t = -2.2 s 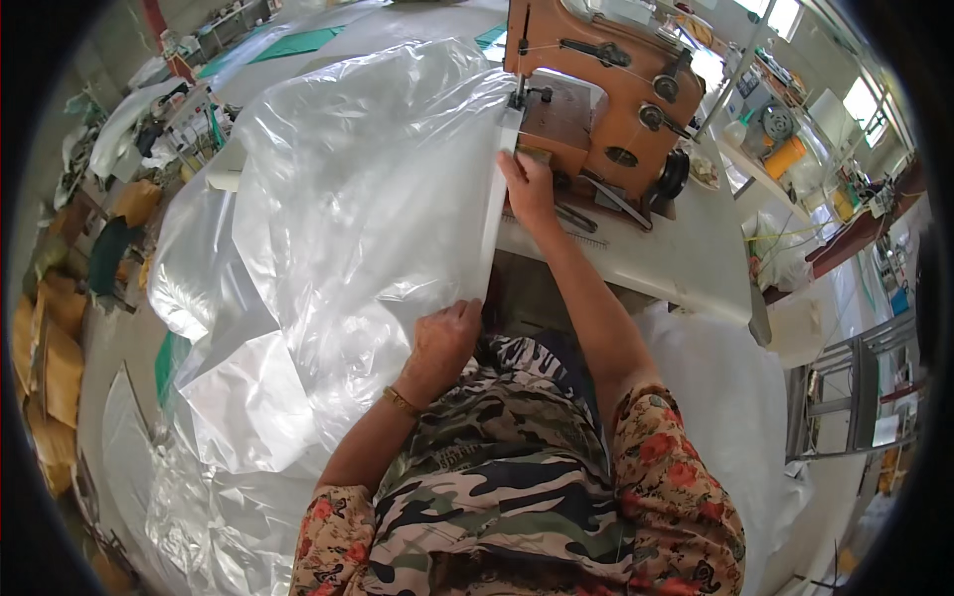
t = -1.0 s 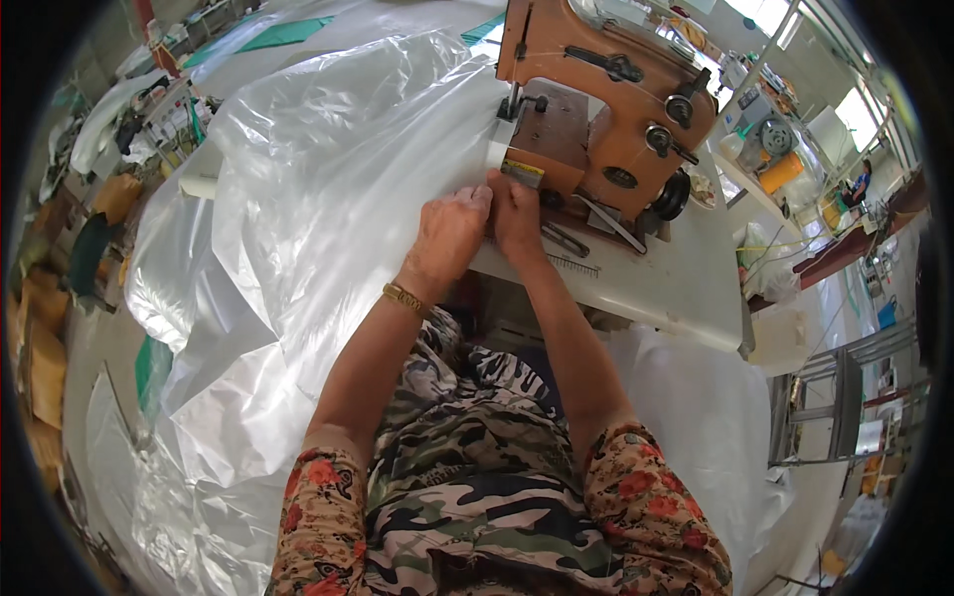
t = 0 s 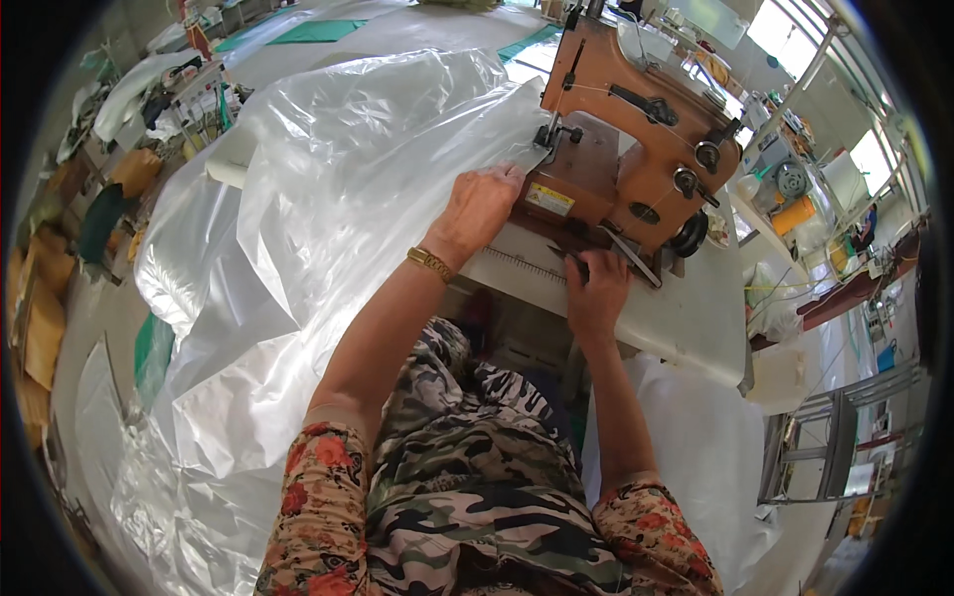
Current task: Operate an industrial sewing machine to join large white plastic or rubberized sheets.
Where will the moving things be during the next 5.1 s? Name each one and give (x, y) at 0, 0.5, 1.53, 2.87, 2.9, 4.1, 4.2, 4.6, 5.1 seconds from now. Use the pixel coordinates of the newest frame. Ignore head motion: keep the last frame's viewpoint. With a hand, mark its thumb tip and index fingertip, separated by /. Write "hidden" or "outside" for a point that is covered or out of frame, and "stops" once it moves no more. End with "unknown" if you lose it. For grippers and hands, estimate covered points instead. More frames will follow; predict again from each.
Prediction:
large translucent plastic sheet: (335, 223) (329, 211) (329, 200) (314, 229) (314, 229) (306, 232) (309, 246) (321, 294) (321, 294)
dark metal thread snips: (572, 261) (570, 258) (567, 258) (533, 138) (530, 140) (595, 252) (599, 251) (602, 249) (600, 270)
left hand: (506, 185)/(510, 183) (493, 151)/(506, 144) (462, 134)/(468, 127) (458, 161)/(457, 160) (458, 161)/(458, 160) (468, 167)/(464, 167) (472, 168)/(462, 161) (348, 395)/(333, 374) (359, 433)/(353, 439)
right hand: (568, 262)/(581, 256) (568, 266)/(581, 261) (564, 266)/(578, 259) (537, 152)/(550, 146) (535, 152)/(549, 147) (590, 256)/(601, 239) (590, 253)/(603, 234) (587, 252)/(604, 228) (471, 316)/(460, 299)

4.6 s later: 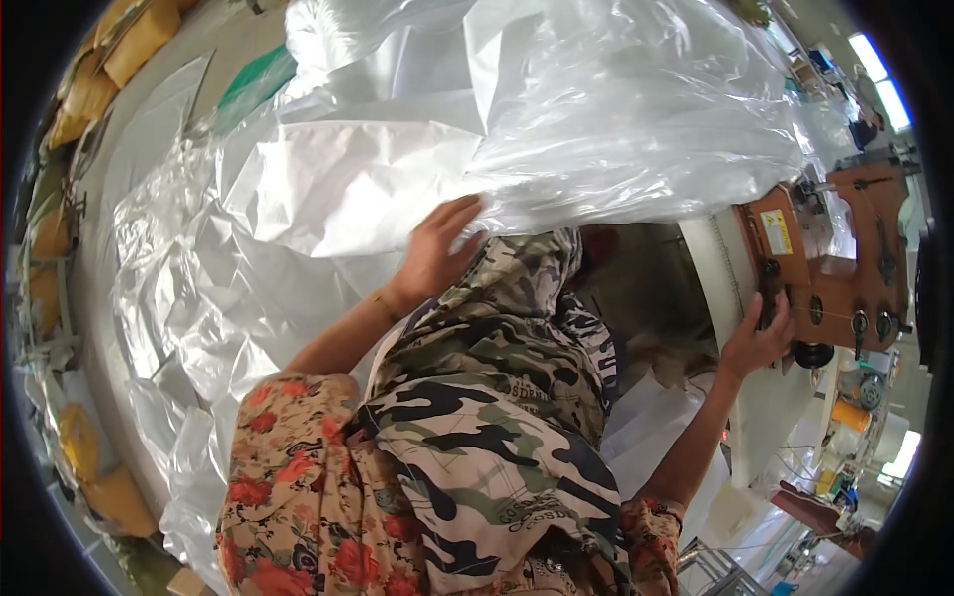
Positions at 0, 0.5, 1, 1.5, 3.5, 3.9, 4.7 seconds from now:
large glossy white woven sheet: (224, 320) (224, 320) (224, 320) (258, 273) (319, 131) (348, 172) (370, 169)
left hand: (481, 234)/(483, 204) (428, 270)/(415, 271) (452, 252)/(411, 259) (414, 251)/(412, 246) unknown
right hand: (757, 294)/(779, 290) (655, 260)/(659, 239) (658, 308)/(661, 290) (653, 274)/(660, 258) (526, 147)/(538, 191) outside (621, 349)/(616, 323)

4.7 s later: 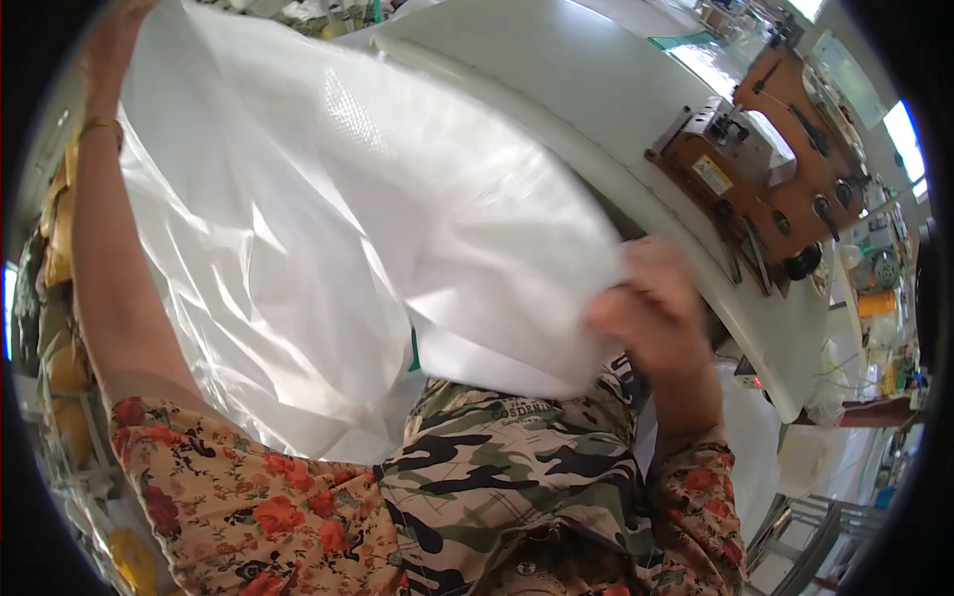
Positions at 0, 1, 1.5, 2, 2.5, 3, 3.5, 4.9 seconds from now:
large glossy white woven sheet: (350, 246) (416, 171) (437, 220) (490, 268) (480, 191) (440, 189) (464, 182) (392, 230)
smaller white woven sheet: (745, 447) (745, 447) (745, 447) (745, 447) (745, 447) (745, 447) (729, 518) (723, 377)
right hand: (584, 290)/(576, 276) (592, 225)/(584, 230) (667, 311)/(662, 298) (654, 315)/(655, 324) (660, 360)/(669, 353) (684, 408)/(711, 408) (720, 421)/(716, 420) (698, 386)/(686, 382)

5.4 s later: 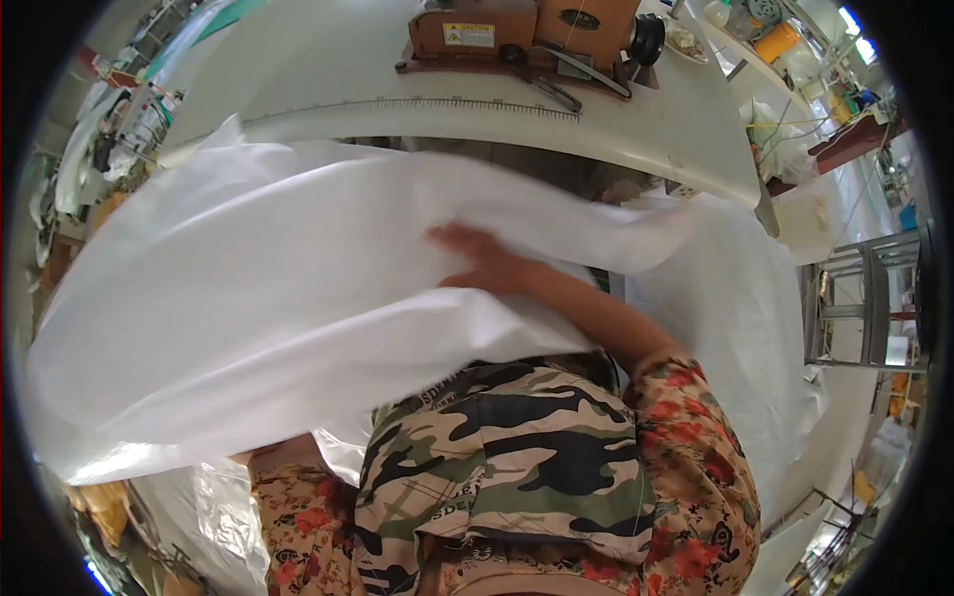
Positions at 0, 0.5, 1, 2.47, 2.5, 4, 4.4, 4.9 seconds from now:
large glossy white woven sheet: (216, 484) (269, 434) (264, 435) (272, 425) (270, 421) (198, 318) (225, 332) (223, 337)
smaller white woven sheet: (328, 291) (315, 322) (338, 281) (345, 228) (347, 239) (301, 264) (303, 304) (256, 333)
left hand: (68, 309)/(65, 284) (42, 218)/(38, 222) (65, 235)/(60, 237) (63, 302)/(61, 309) (68, 291)/(67, 297) (483, 195)/(484, 172) (462, 192)/(459, 175) (459, 190)/(446, 178)
right hand: (444, 291)/(431, 247) (545, 354)/(464, 301) (568, 285)/(558, 261) (517, 192)/(520, 187) (512, 190)/(515, 186) (467, 159)/(464, 157) (465, 166)/(463, 165) (472, 167)/(456, 170)

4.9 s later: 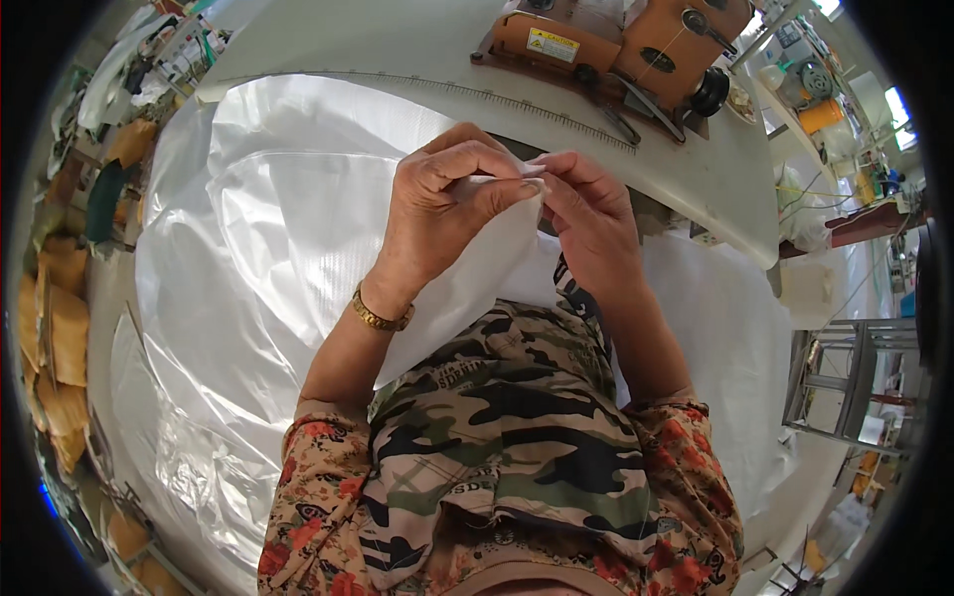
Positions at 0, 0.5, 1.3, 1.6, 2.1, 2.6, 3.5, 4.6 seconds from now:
large glossy white woven sheet: (253, 283) (241, 297) (199, 294) (184, 276) (167, 256) (334, 306) (333, 267) (425, 301)
smaller white woven sheet: (440, 283) (425, 295) (415, 235) (452, 214) (467, 225) (466, 151) (478, 146) (511, 170)
left hand: (531, 191)/(523, 177) (527, 195)/(517, 185) (394, 146)/(379, 141) (414, 121)/(401, 110) (499, 134)/(500, 84) (517, 51)/(514, 27) outside (226, 10)/outside
right hand: (547, 173)/(530, 171) (532, 209)/(538, 184) (612, 184)/(621, 184) (665, 191)/(672, 190) (658, 146)/(669, 142) (592, 153)/(615, 124) (514, 258)/(542, 269) (592, 151)/(604, 167)

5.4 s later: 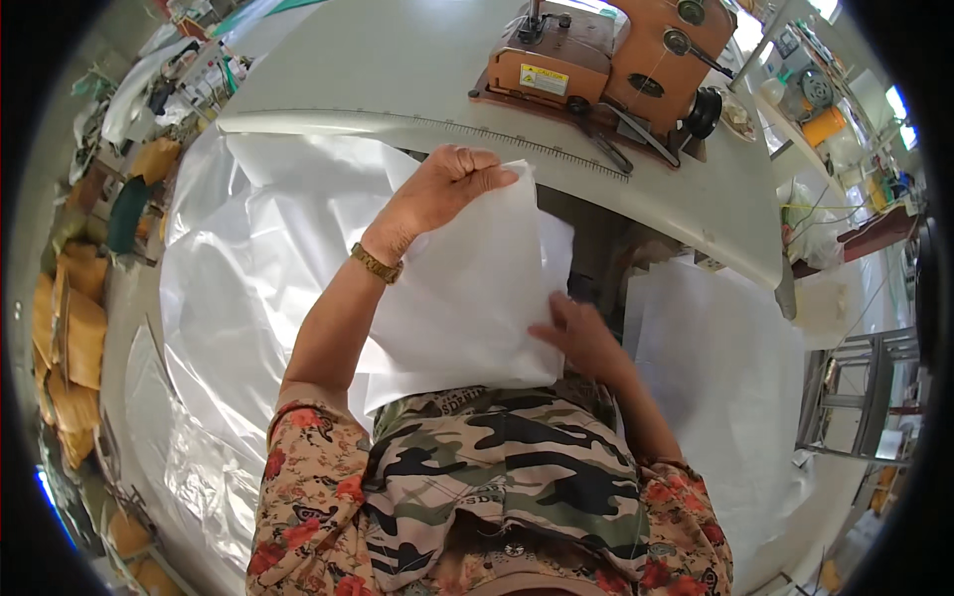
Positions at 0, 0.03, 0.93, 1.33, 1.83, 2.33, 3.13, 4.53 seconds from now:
large glossy white woven sheet: (253, 283) (255, 285) (247, 298) (238, 305) (237, 308) (235, 281) (225, 268) (260, 233)
smaller white woven sheet: (462, 291) (463, 292) (455, 306) (452, 308) (453, 304) (462, 284) (450, 235) (473, 190)
left hand: (512, 178)/(469, 181) (513, 177)/(470, 181) (524, 171)/(487, 177) (524, 155)/(484, 174) (529, 142)/(495, 159) (531, 126)/(513, 121) (525, 54)/(493, 69) (523, 46)/(503, 51)
right hand: (537, 331)/(555, 321) (538, 317)/(555, 297) (524, 189)/(542, 226) (526, 212)/(535, 170) (533, 223)/(544, 177) (536, 169)/(532, 164) (523, 122)/(542, 72) (530, 81)/(528, 57)

